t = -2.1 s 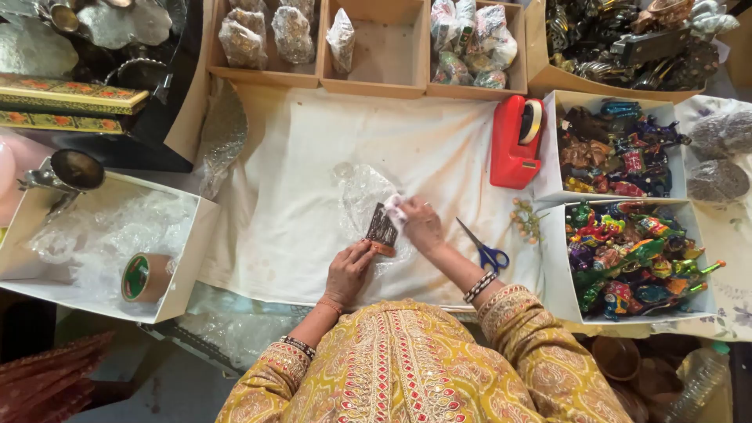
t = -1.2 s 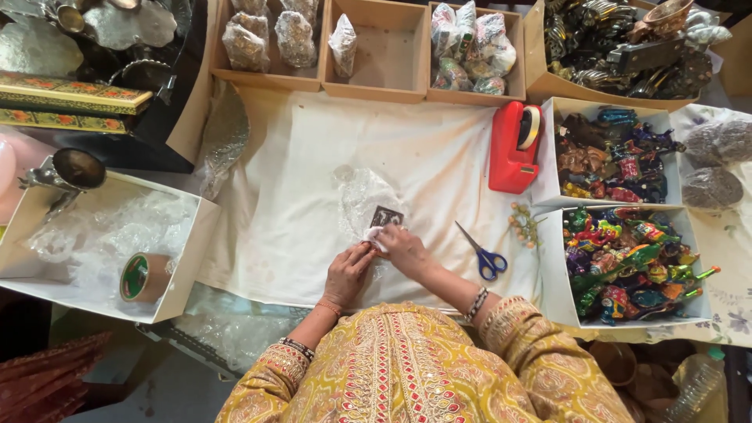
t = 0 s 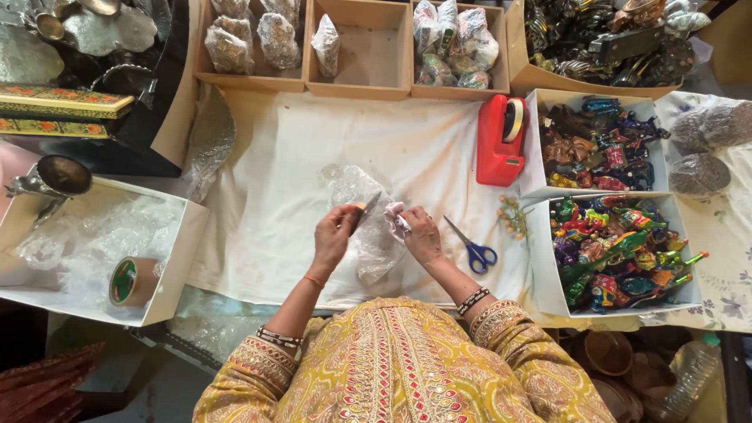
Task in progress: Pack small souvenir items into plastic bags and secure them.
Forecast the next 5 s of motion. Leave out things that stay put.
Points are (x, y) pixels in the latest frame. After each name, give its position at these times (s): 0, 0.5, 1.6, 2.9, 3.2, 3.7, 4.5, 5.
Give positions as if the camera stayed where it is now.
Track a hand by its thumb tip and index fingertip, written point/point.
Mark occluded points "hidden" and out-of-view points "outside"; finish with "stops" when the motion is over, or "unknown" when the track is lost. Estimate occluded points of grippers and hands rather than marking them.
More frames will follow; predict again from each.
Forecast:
dark carved plaque with orange base: (367, 209) (366, 235) (364, 239) (365, 238) (359, 243) (363, 240) (371, 229) (370, 236)
pale pink wiping cloth: (396, 219) (395, 218) (378, 214) (380, 217) (363, 231) (378, 222) (363, 237) (397, 220)
left hand: (354, 212)/(357, 208) (350, 248)/(338, 238) (367, 264)/(346, 233) (368, 263)/(347, 232) (368, 264)/(347, 233) (367, 264)/(346, 232) (367, 263)/(346, 232) (361, 257)/(344, 236)
right hand: (401, 226)/(400, 215) (409, 229)/(399, 213) (388, 218)/(380, 211) (393, 224)/(384, 216) (366, 235)/(365, 228) (375, 230)/(379, 223) (370, 244)/(365, 235) (404, 227)/(400, 218)

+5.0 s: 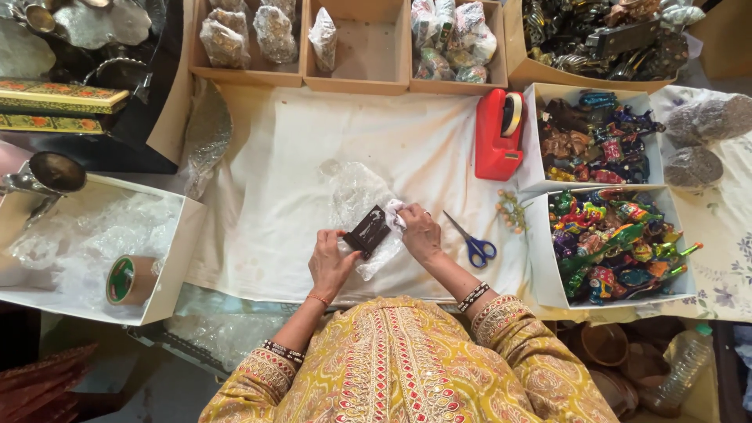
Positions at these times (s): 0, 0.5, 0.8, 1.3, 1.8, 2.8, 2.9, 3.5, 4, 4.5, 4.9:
dark carved plaque with orange base: (368, 233) (373, 230) (372, 208) (370, 224) (368, 227) (375, 213) (371, 230) (369, 231) (374, 211) (370, 227) (369, 229)
pale pink wiping cloth: (395, 216) (397, 218) (395, 217) (397, 217) (372, 204) (358, 225) (372, 205) (370, 220) (355, 227) (378, 206) (375, 215)
left hand: (359, 254)/(342, 233) (357, 228)/(353, 221) (365, 221)/(366, 221) (365, 255)/(368, 240) (361, 255)/(366, 242) stops
right hand: (402, 223)/(398, 214) (406, 225)/(397, 215) (404, 223)/(397, 215) (402, 223)/(398, 214) (387, 207)/(374, 200) (371, 234)/(360, 227) (380, 209)/(371, 204) (378, 222)/(371, 217) (362, 237)/(354, 227) (381, 212)/(379, 205) (383, 220)/(379, 214)

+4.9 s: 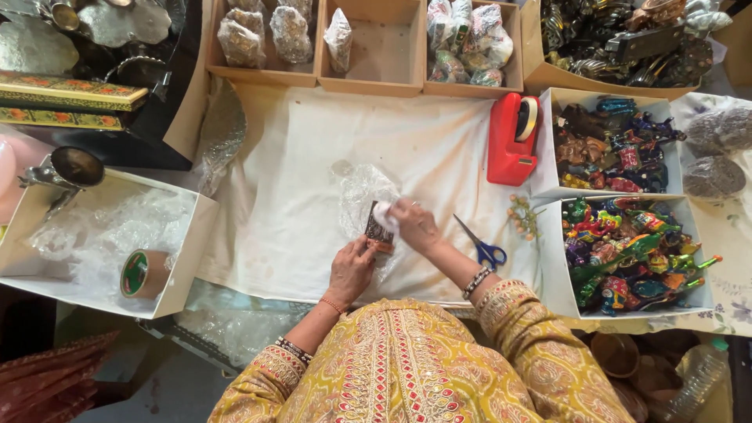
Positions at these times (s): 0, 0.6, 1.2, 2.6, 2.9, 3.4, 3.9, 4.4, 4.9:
dark carved plaque with orange base: (378, 229) (384, 210) (381, 224) (379, 221) (378, 219) (378, 219) (383, 220) (383, 220) (381, 199)
pale pink wiping cloth: (385, 215) (372, 223) (491, 174) (490, 188) stops
left hand: (370, 261)/(374, 244) (371, 259)/(374, 244) (369, 257)/(373, 244) (357, 251)/(349, 228) (352, 229)/(334, 220) (351, 223)/(344, 224) (367, 260)/(363, 243) (351, 256)/(352, 256) (353, 235)/(348, 223)
right hand: (393, 221)/(389, 214) (374, 241)/(370, 229) (478, 192)/(488, 175) (380, 257)/(378, 241) (373, 245)/(370, 241) (379, 247)/(375, 239) (389, 247)/(384, 239) (389, 248)/(386, 236) (389, 223)/(386, 220)

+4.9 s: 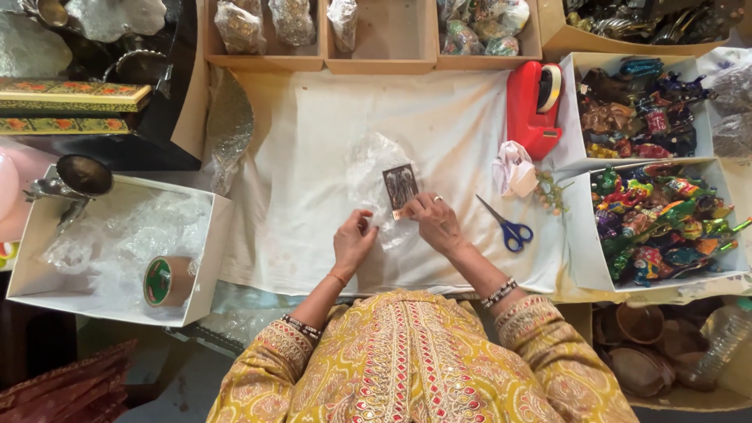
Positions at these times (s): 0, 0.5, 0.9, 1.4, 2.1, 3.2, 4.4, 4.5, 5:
dark carved plaque with orange base: (402, 189) (400, 185) (402, 182) (403, 187) (403, 187) (403, 187) (386, 186) stops
clear bubble wrap piece: (378, 188) (377, 183) (376, 180) (376, 179) (378, 178) (374, 178) (355, 189) stops
left hand: (375, 228)/(369, 216) (373, 218)/(373, 216) (367, 212)/(359, 202) (365, 203)/(355, 192) (375, 229)/(363, 210) (380, 218)/(379, 220) (356, 216)/(356, 226) (366, 221)/(363, 227) (346, 239)/(345, 247)
right hand: (412, 214)/(408, 210) (413, 211)/(408, 203) (376, 231)/(383, 207) (388, 232)/(389, 232) (396, 227)/(397, 224) (392, 229)/(388, 225) (376, 217)/(388, 213) stops

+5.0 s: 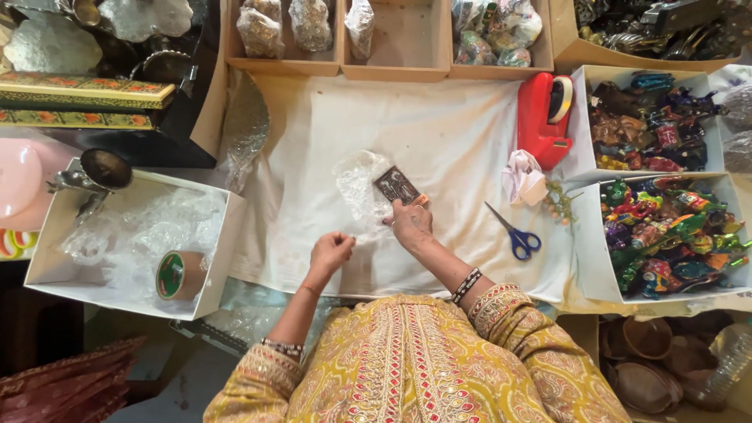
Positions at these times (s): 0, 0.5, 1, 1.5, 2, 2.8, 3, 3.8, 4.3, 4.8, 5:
clear bubble wrap piece: (365, 192) (371, 202) (379, 203) (378, 203) (383, 207) (385, 207) (380, 207) (370, 203) (367, 204) (370, 212) (372, 216)
blue-handled scissors: (516, 235) (516, 235) (516, 235) (516, 235) (516, 235) (516, 235) (516, 235) (516, 235) (491, 221) (507, 241) (506, 252)
left hand: (353, 240)/(351, 248) (378, 248)/(377, 249) (397, 268)/(393, 239) (393, 259)/(398, 252) (401, 273)/(400, 255) (401, 277)/(403, 257) (396, 255)/(395, 253) (394, 241)/(388, 233) (372, 243)/(369, 234) (381, 271)/(378, 265) (380, 266)/(370, 267)
right hand: (388, 217)/(397, 213) (405, 250)/(406, 238) (456, 251)/(455, 245) (431, 223)/(437, 214) (446, 208)/(451, 197) (449, 230)/(447, 226) (473, 231)/(474, 228) (405, 234)/(408, 238) (485, 238)/(487, 233) (510, 261)/(520, 242) (510, 268)/(516, 250)

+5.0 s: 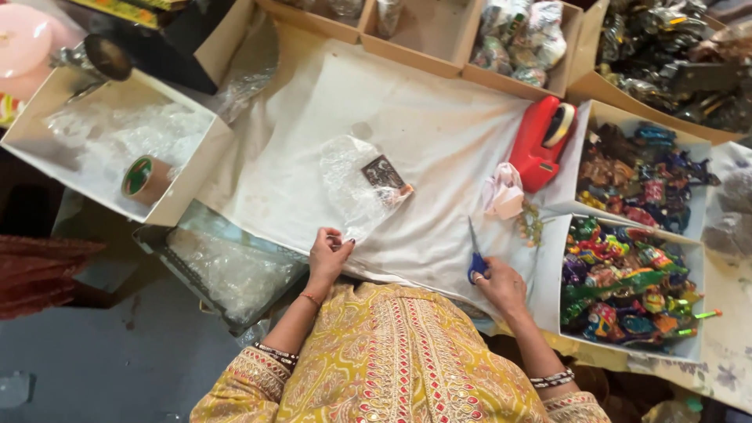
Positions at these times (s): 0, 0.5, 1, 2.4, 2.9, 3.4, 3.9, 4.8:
dark carved plaque with orange base: (385, 179) (385, 179) (385, 179) (385, 179) (385, 179) (385, 179) (385, 179) (421, 183)
clear bubble wrap piece: (357, 190) (356, 189) (354, 188) (350, 193) (358, 191) (359, 184) (363, 187) (387, 191)
blue-handled scissors: (476, 257) (415, 254) (377, 251) (483, 240) (491, 241) stops
left hand: (351, 241)/(342, 240) (349, 247)/(333, 238) (347, 250)/(334, 241) (301, 181)/(298, 163) (397, 270)/(404, 260) (377, 211)/(379, 208) (385, 269)/(395, 248) (396, 256)/(409, 236)
right hand: (476, 275)/(486, 260) (423, 265)/(413, 263) (386, 253)/(381, 263) (483, 260)/(491, 242) (404, 215)/(409, 198) (431, 237)/(424, 233) (424, 220)/(418, 208) (430, 210)/(430, 196)

